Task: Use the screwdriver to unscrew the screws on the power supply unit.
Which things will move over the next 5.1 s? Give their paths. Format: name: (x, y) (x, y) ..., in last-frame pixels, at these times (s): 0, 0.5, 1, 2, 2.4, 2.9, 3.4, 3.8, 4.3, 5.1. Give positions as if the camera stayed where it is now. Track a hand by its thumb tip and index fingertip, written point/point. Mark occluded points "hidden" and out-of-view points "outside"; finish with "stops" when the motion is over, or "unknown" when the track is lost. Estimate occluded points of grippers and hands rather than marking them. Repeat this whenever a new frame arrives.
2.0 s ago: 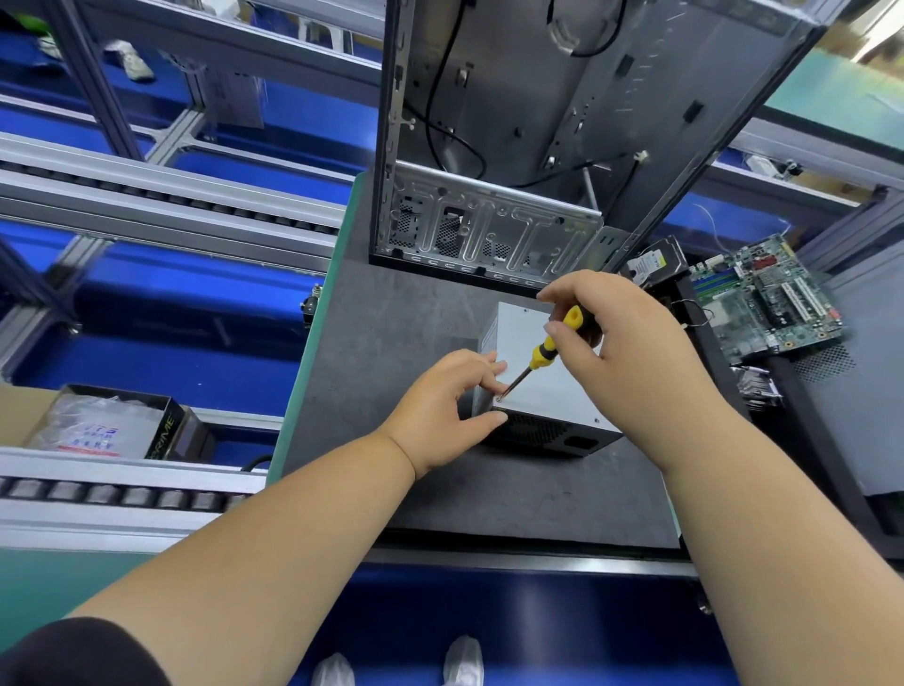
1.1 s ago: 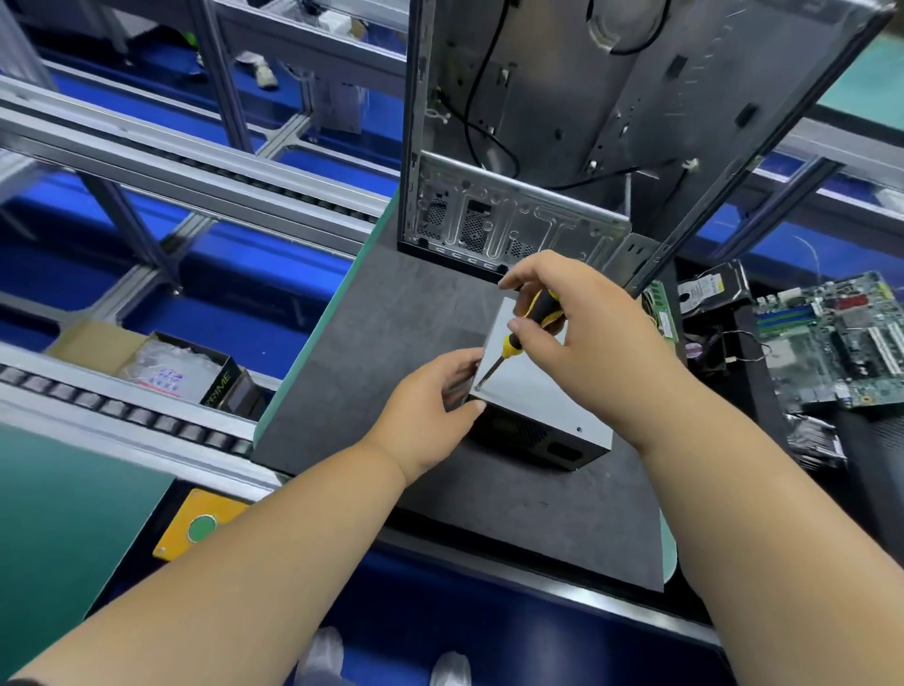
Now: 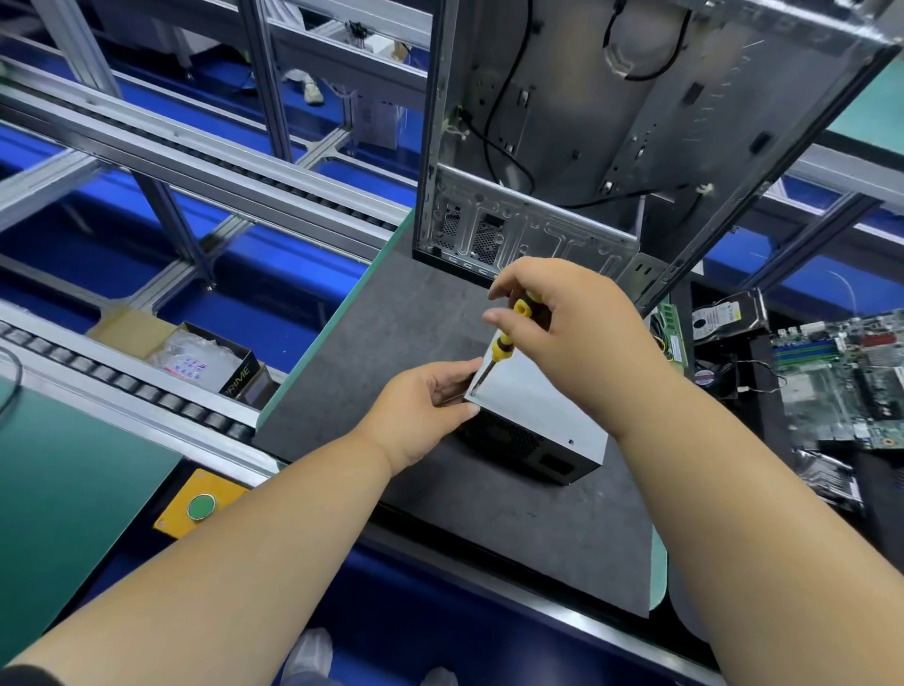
yellow and black screwdriver: (504, 342) (512, 340) (510, 340) (510, 334) (513, 340) (509, 343) (522, 343) (568, 343) (580, 360) (602, 358)
left hand: (475, 409)/(487, 360) (459, 399)/(482, 359) (461, 399)/(484, 366) (461, 401)/(481, 366) (459, 401)/(482, 367) (459, 402)/(480, 367) (461, 400)/(481, 367) (465, 398)/(476, 394) (468, 386)/(473, 392) (466, 378)/(470, 387)
right hand: (490, 310)/(490, 292) (507, 313)/(500, 274) (516, 313)/(502, 286) (496, 320)/(509, 287) (521, 328)/(502, 291) (502, 310)/(500, 285) (521, 312)/(518, 290) (587, 311)/(588, 299) (592, 333)/(599, 324) (611, 329)/(619, 320)

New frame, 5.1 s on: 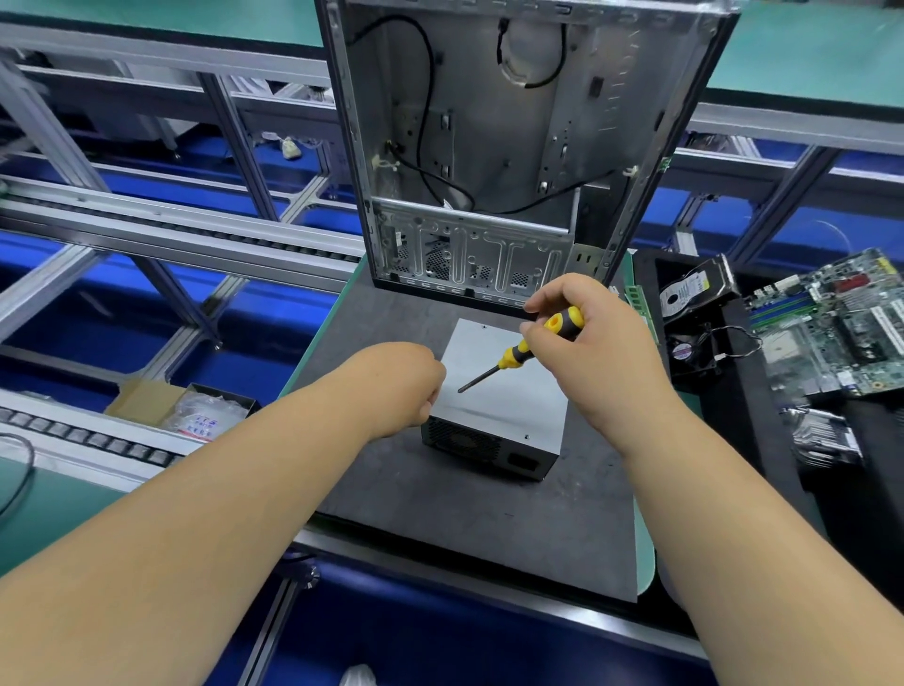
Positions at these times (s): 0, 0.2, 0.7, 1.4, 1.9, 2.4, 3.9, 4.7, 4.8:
yellow and black screwdriver: (521, 352) (522, 354) (510, 355) (479, 357) (460, 359) (439, 363) (429, 352) (435, 350) (437, 350)
left hand: (417, 392)/(421, 400) (418, 394)/(418, 396) (419, 397)/(420, 395) (409, 410)/(417, 404) (413, 409)/(419, 405) stops
right hand: (525, 323)/(528, 314) (526, 325)/(530, 314) (515, 327)/(517, 315) (483, 329)/(482, 321) (464, 332)/(462, 322) (439, 346)/(420, 320) (425, 324)/(435, 318) (410, 304)/(454, 325) (424, 307)/(442, 315)

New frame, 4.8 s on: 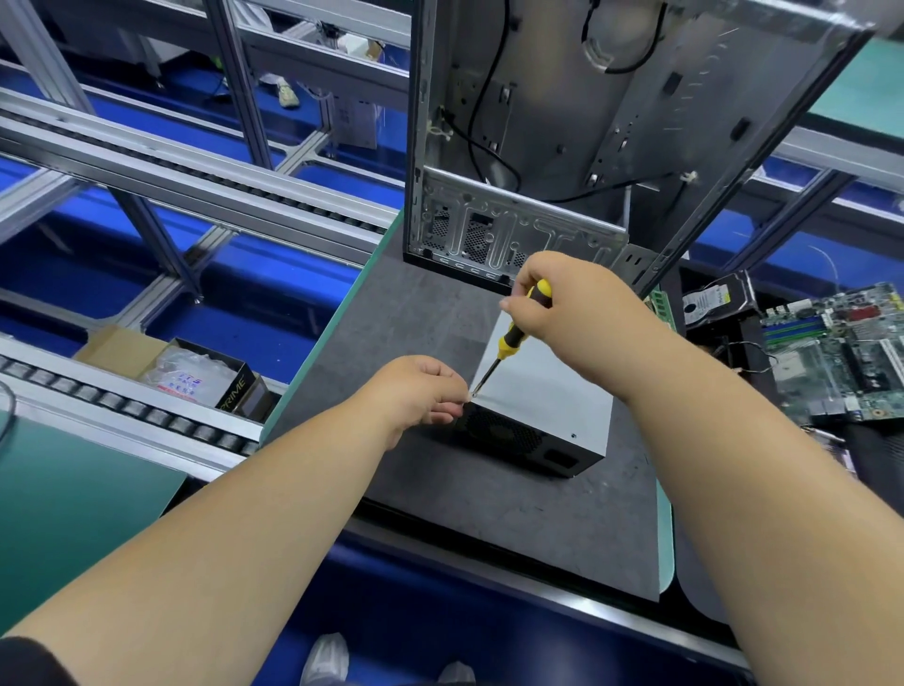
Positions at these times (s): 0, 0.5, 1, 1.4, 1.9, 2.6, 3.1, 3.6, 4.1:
yellow and black screwdriver: (510, 341) (515, 340) (511, 345) (490, 348) (511, 340) (517, 348) (509, 346) (515, 343) (508, 343)
right hand: (502, 294)/(519, 305) (510, 293)/(524, 303) (496, 300)/(519, 308) (493, 326)/(489, 321) (513, 307)/(529, 298) (518, 297)/(530, 307) (529, 324)/(511, 304) (530, 313)/(525, 307) (514, 308)/(521, 309)

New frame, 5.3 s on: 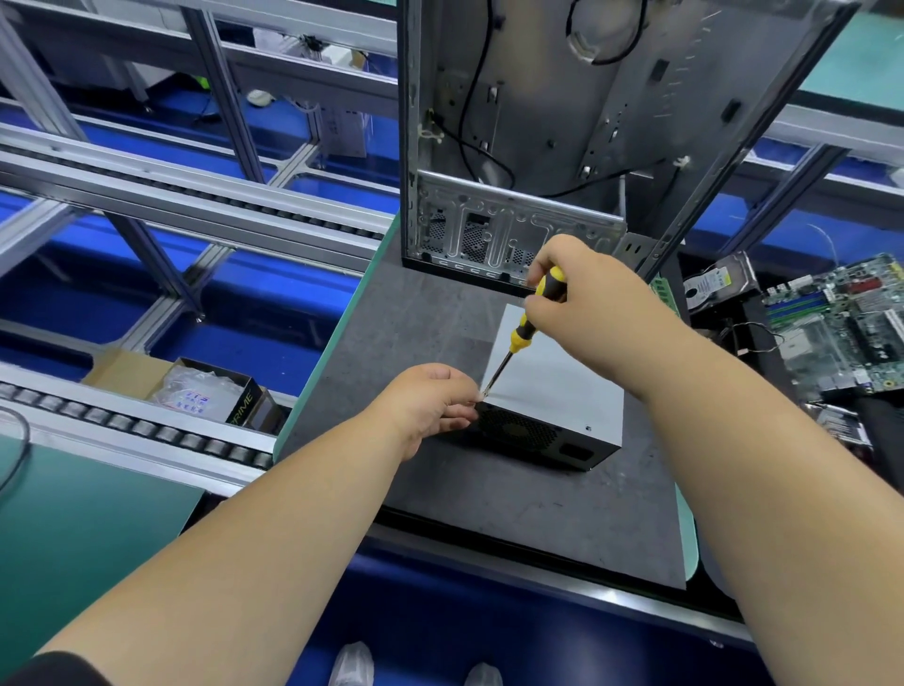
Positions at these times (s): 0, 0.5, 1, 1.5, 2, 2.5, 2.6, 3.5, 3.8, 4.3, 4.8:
yellow and black screwdriver: (524, 332) (527, 337) (528, 336) (528, 336) (539, 341) (573, 337) (576, 340) (545, 345) (529, 344) stops
right hand: (531, 297)/(532, 287) (541, 294)/(544, 305) (530, 288)/(542, 301) (525, 287)/(544, 297) (544, 294)/(559, 298) (596, 293)/(600, 304) (600, 297)/(602, 307) (556, 310)/(564, 312) (516, 296)/(545, 314) (523, 291)/(542, 299) (530, 304)/(535, 288)

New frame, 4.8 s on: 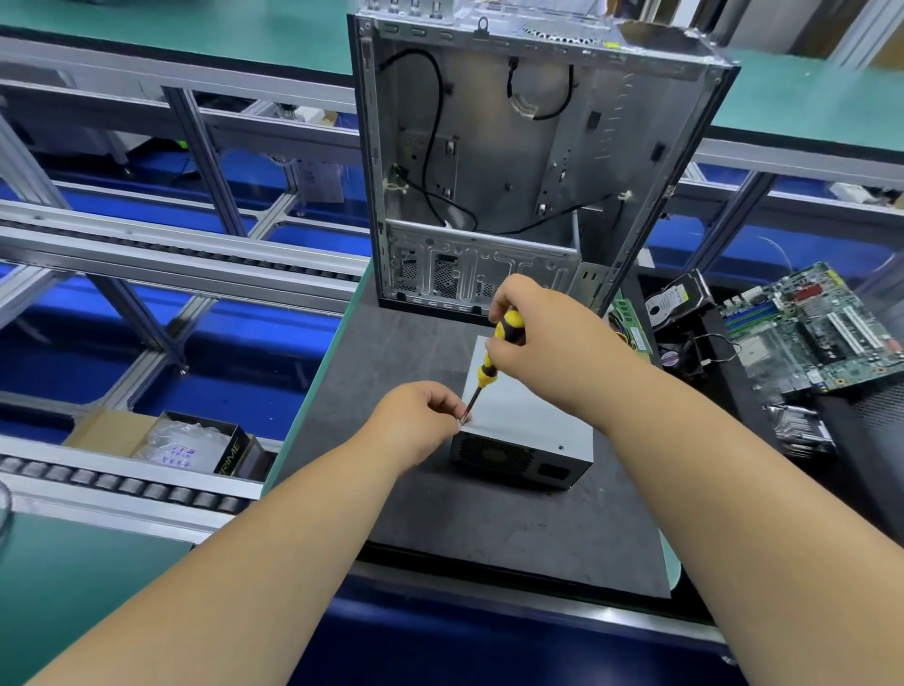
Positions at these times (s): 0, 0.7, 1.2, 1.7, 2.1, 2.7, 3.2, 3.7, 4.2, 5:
yellow and black screwdriver: (489, 368) (494, 367) (494, 370) (496, 374) (528, 358) (597, 337) (633, 374) (895, 415) (881, 388) (670, 316)
left hand: (451, 426)/(466, 421) (450, 425)/(468, 421) (452, 424)/(468, 423) (449, 422)/(467, 424) (448, 420)/(468, 423) (433, 371)/(439, 363) (506, 360)/(510, 370) (756, 433)/(778, 437) (775, 430)/(802, 422) (576, 358)/(577, 337)
right hand: (490, 337)/(494, 322) (485, 330)/(500, 328) (501, 352)/(498, 332) (502, 352)/(504, 335) (541, 321)/(545, 327) (613, 324)/(619, 333) (647, 358)/(652, 371) outside outside (689, 299)/(690, 311)

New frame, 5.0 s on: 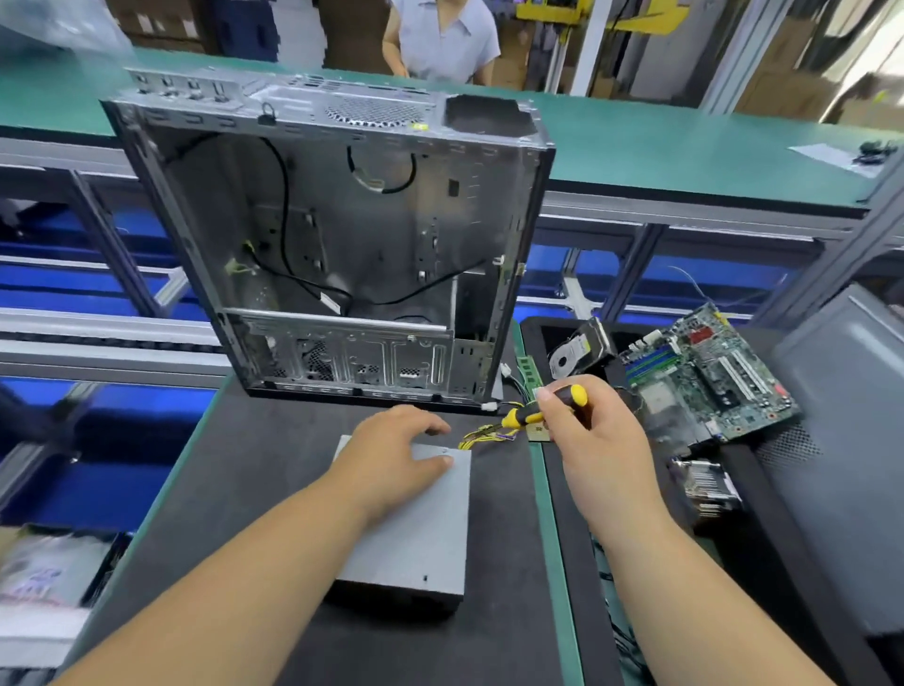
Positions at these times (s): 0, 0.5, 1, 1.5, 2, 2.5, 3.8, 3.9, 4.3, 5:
yellow and black screwdriver: (524, 414) (489, 417) (473, 409) (469, 398) (470, 400) (476, 402) (458, 436) (457, 434) (447, 441) (540, 432)
left hand: (447, 455)/(450, 427) (450, 457)/(441, 446) (451, 455)/(442, 448) (432, 455)/(441, 453) (434, 456)/(441, 449) (434, 458)/(442, 451) (426, 452)/(429, 449) (426, 451)/(431, 449) (419, 451)/(433, 450) (426, 453)/(428, 441)
right hand: (543, 393)/(544, 408) (498, 393)/(505, 406) (478, 398)/(477, 390) (459, 364)/(477, 361) (470, 371)/(468, 363) (485, 373)/(470, 355) (446, 433)/(442, 432) (445, 435)/(443, 433) (449, 436)/(443, 427) (449, 439)/(436, 425)

